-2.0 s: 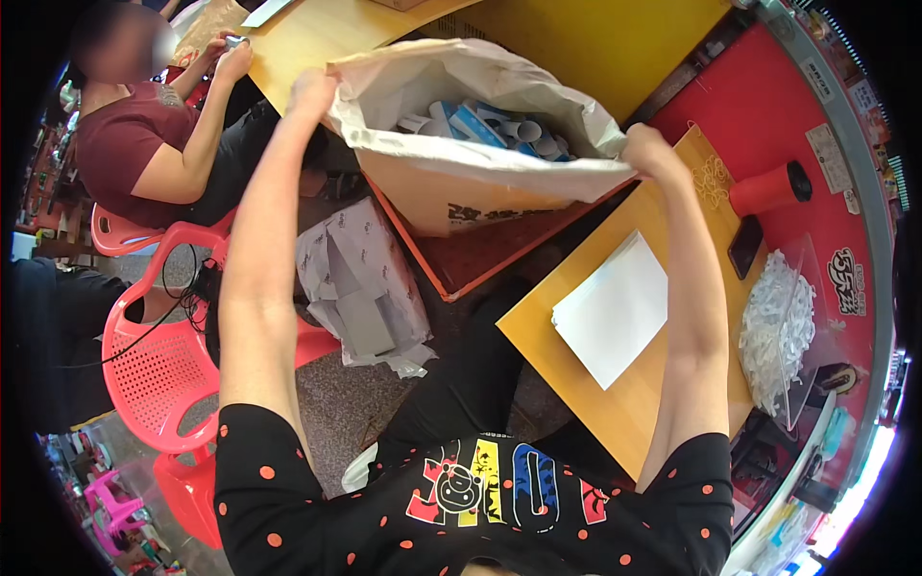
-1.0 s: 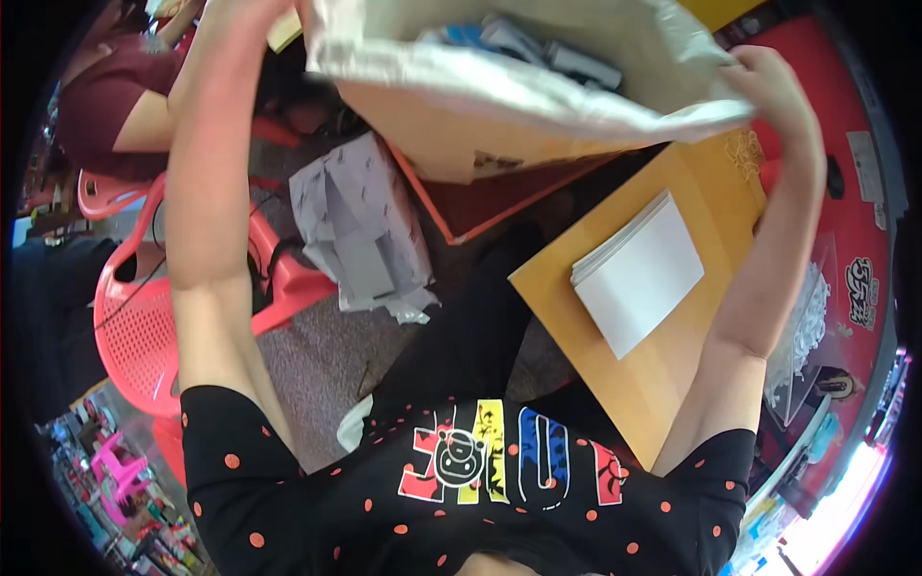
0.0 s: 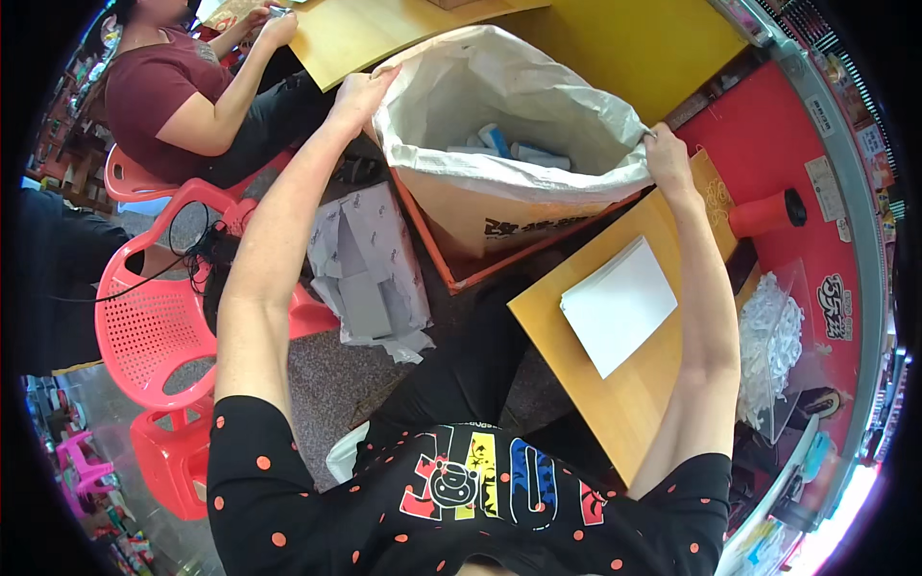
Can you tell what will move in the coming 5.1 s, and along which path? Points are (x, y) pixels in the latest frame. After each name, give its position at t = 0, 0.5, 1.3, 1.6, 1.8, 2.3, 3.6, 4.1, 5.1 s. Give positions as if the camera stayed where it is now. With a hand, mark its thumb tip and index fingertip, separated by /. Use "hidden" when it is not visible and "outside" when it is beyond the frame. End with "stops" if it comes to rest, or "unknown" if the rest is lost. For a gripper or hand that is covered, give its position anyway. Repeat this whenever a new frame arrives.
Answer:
large woven sack with printed lettering: (507, 156) (532, 176) stops
printed paper umbrella sleeve: (619, 307) (619, 307) (608, 298) (594, 379) (563, 406) (582, 408) (589, 394) (582, 392) (576, 387)
left hand: (404, 72)/(382, 86) (468, 197)/(466, 144) (491, 397)/(502, 391) (502, 340)/(550, 375) (546, 376)/(567, 353) (549, 402)/(576, 415) (560, 405)/(568, 399) stops
right hand: (643, 133)/(652, 135) (634, 306)/(644, 286) (598, 355)/(601, 346) (604, 441)/(606, 431) (576, 483)/(578, 480) (618, 451)/(618, 442) (620, 421)/(624, 424) (617, 414)/(619, 405) (605, 422)/(618, 412)

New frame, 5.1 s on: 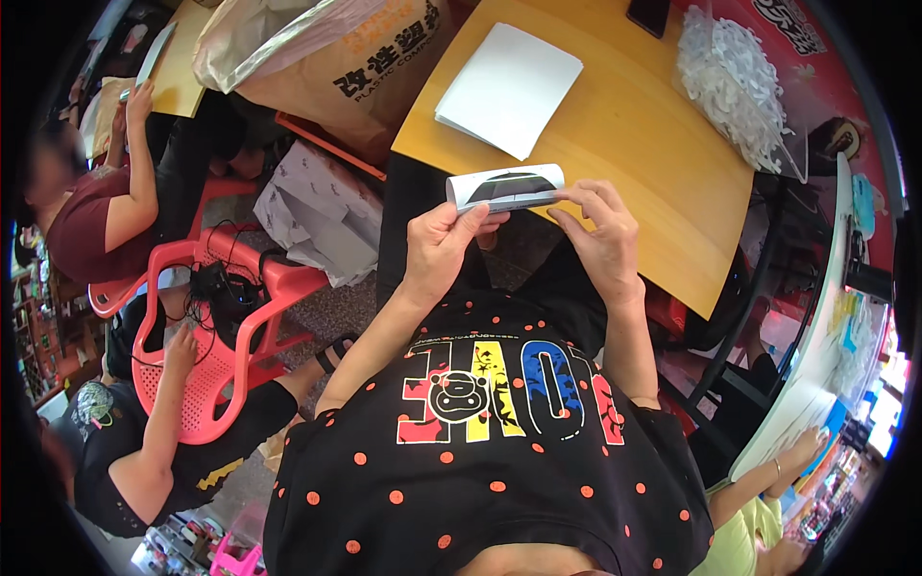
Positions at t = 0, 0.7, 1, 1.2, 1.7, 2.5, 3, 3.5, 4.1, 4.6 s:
white adhesive backing strip: hidden hidden hidden hidden hidden hidden hidden hidden (545, 227) (520, 236)
left hand: (482, 209)/(497, 204) (497, 215)/(500, 202) (499, 216)/(500, 198) (497, 220)/(498, 212) (498, 224)/(493, 226) (497, 225)/(491, 227) (493, 228)/(486, 217) (498, 236)/(494, 220) (499, 241)/(496, 222) (495, 235)/(491, 222)
right hand: (560, 213)/(563, 193) (556, 214)/(560, 206) (555, 211)/(558, 200) (558, 211)/(561, 203) (558, 208)/(563, 201) (550, 211)/(555, 205) (563, 197)/(561, 194) (555, 214)/(552, 216) (559, 235)/(561, 240) (531, 253)/(527, 248)

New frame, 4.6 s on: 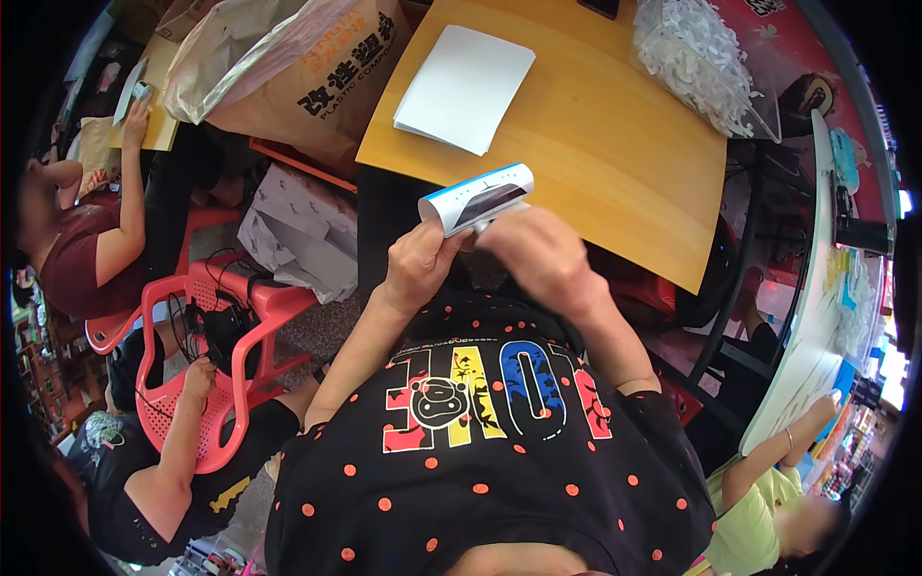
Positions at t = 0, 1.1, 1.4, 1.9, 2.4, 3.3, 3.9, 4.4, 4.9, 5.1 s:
printed paper umbrella sleeve: (477, 199) (462, 171) (462, 175) (479, 181) (472, 183) (220, 27) hidden hidden hidden hidden
printed paper umbrella sleeve: (464, 88) (464, 88) (464, 88) (464, 88) (464, 88) (464, 88) (461, 85) (430, 196) (467, 210) (478, 216)
left hand: (464, 231)/(458, 219) (420, 176)/(442, 171) (424, 180)/(445, 176) (463, 189)/(464, 180) (459, 189)/(465, 187) (216, 74)/(216, 71) (400, 207)/(404, 197) (393, 153)/(437, 150) (442, 231)/(465, 220) (441, 230)/(472, 217)
right hand: (497, 244)/(490, 238) (523, 179)/(529, 177) (526, 178)/(527, 175) (506, 183)/(504, 171) (513, 190)/(504, 187) (535, 156)/(523, 148) (492, 153)/(484, 144) (494, 238)/(487, 228) (534, 195)/(524, 198) (528, 189)/(520, 188)

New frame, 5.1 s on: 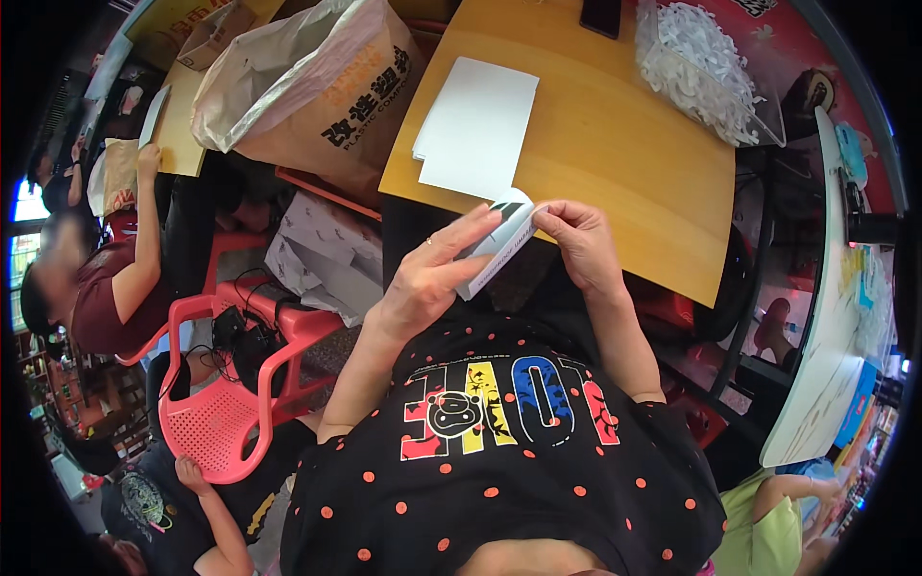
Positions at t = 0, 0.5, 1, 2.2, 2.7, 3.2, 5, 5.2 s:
printed paper umbrella sleeve: (494, 242) (494, 225) (494, 220) (492, 225) (479, 222) (482, 208) (480, 220) (468, 216)
left hand: (460, 257)/(487, 244) (466, 258)/(478, 246) (472, 249)/(480, 234) (476, 238)/(492, 229) (473, 243)/(480, 228) (481, 233)/(484, 216) (477, 246)/(477, 228) (468, 241)/(463, 225)
right hand: (541, 215)/(533, 214) (543, 217)/(543, 213) (541, 213)/(548, 210) (537, 215)/(537, 209) (539, 227)/(538, 218) (536, 226)/(536, 217) (533, 225)/(536, 227) (541, 224)/(543, 230)

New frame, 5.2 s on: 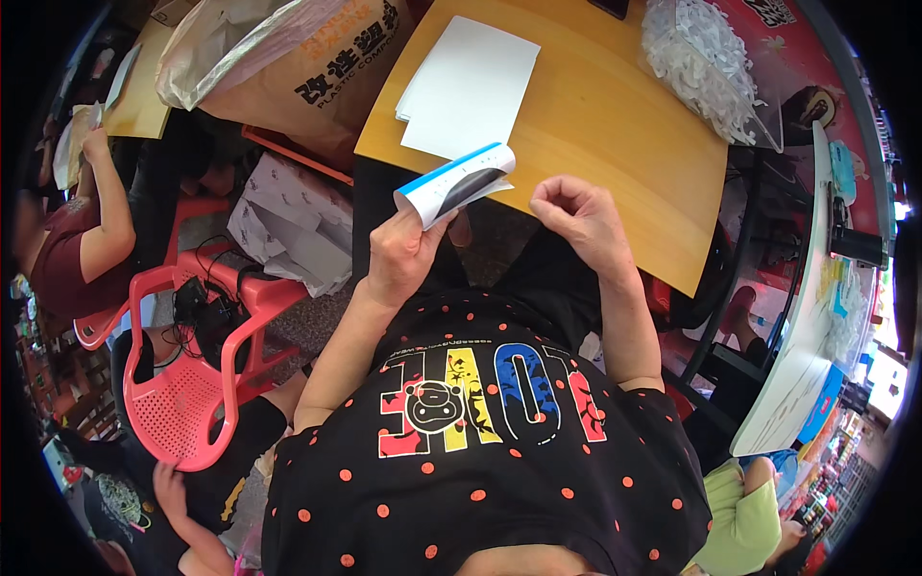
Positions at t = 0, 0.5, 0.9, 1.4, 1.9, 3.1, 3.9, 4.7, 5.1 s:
printed paper umbrella sleeve: (455, 184) (466, 190) (478, 190) (478, 185) (465, 175) (477, 185) (451, 194) hidden hidden
printed paper umbrella sleeve: (470, 94) (470, 94) (470, 94) (470, 94) (470, 94) (470, 94) (470, 94) (464, 89) (432, 193)
left hand: (452, 212)/(448, 193) (459, 219)/(458, 201) (461, 225)/(466, 203) (452, 192)/(467, 188) (434, 178)/(450, 174) (486, 193)/(466, 181) (398, 201)/(400, 210) (400, 201)/(414, 196) (403, 165)/(417, 146)
right hand: (532, 198)/(533, 205) (517, 192)/(519, 195) (491, 274)/(497, 272) (766, 59)/(763, 53) (532, 181)/(537, 177) (506, 194)/(499, 185) (532, 175)/(519, 193) (499, 165)/(492, 144) (505, 246)/(498, 233)

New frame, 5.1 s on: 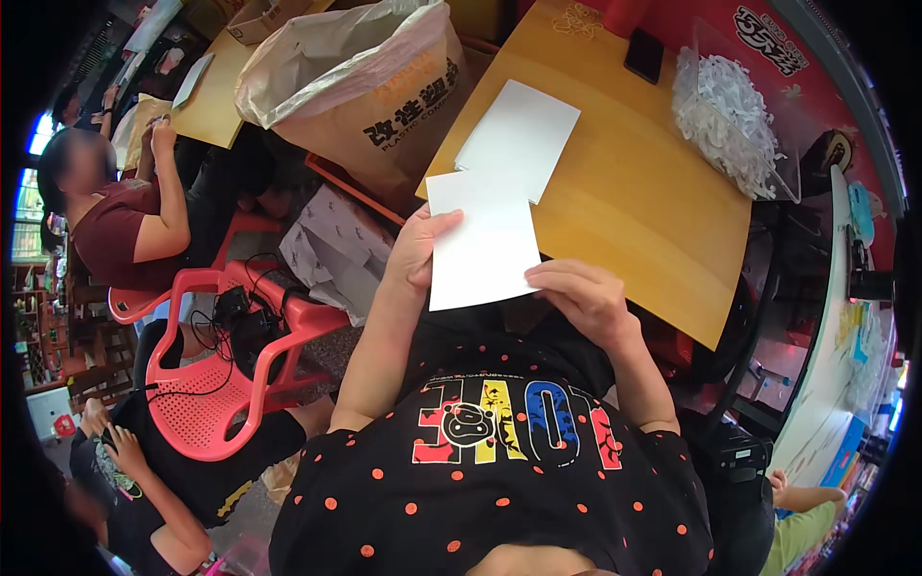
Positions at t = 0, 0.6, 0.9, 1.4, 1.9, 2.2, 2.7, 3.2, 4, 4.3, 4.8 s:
printed paper umbrella sleeve: (483, 238) (517, 246) (515, 240) (519, 237) (513, 241) (512, 243) (509, 246) (509, 249) (490, 240) (494, 237) (499, 234)
left hand: (458, 211)/(471, 196) (477, 264)/(504, 243) (475, 259)/(489, 254) (497, 264)/(505, 254) (486, 254)/(496, 248) (481, 253)/(494, 249) (478, 249)/(496, 247) (490, 256)/(507, 251) (482, 252)/(491, 243) (492, 260)/(495, 239) (501, 257)/(504, 235)
right hand: (542, 289)/(537, 276) (561, 233)/(556, 230) (565, 240)/(562, 236) (561, 237)/(566, 235) (553, 241)/(552, 231) (552, 242)/(551, 235) (548, 244)/(541, 241) (546, 245)/(539, 248) (544, 246)/(547, 228) (546, 251)/(549, 248) (547, 253)/(547, 243)

